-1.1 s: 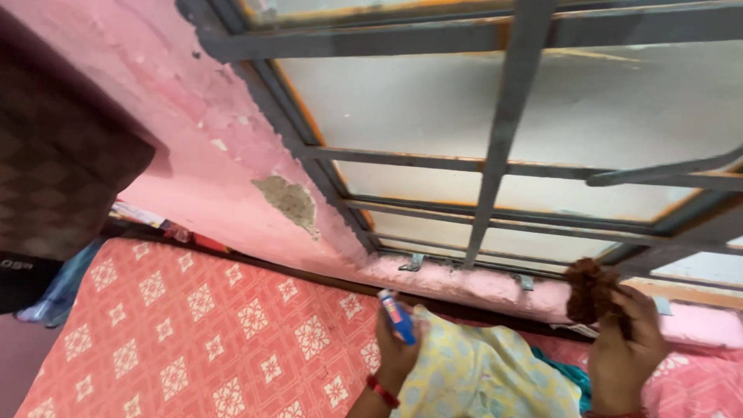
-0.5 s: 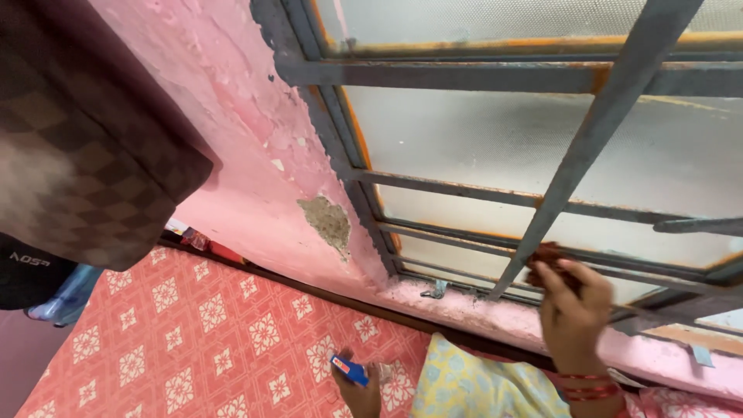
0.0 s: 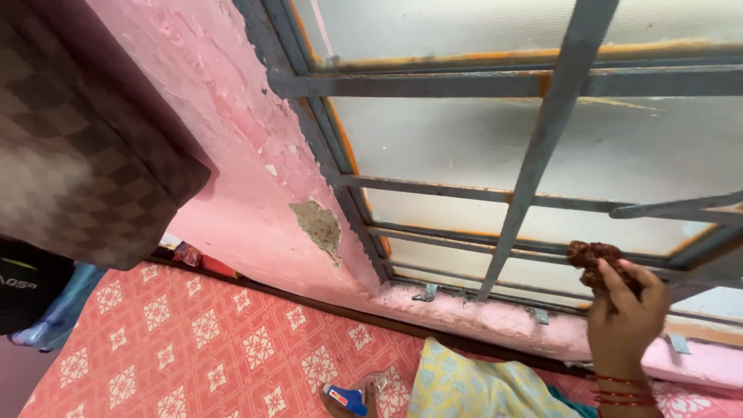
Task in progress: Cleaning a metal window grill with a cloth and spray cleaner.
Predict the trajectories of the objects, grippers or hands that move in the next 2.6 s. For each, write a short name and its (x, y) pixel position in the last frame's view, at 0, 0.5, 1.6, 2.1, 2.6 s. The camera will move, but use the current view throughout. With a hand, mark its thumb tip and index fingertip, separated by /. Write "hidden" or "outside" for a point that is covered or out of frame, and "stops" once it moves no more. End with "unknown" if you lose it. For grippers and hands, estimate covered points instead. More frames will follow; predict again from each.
brown cloth: (597, 262) (629, 251) (614, 264) hidden hidden
gray metal window latch handle: (685, 204) (685, 204) outside stops
right hand: (601, 284)/(598, 266) (637, 276)/(638, 255) (615, 264)/(621, 245) (610, 263)/(619, 250) (608, 257)/(639, 229)

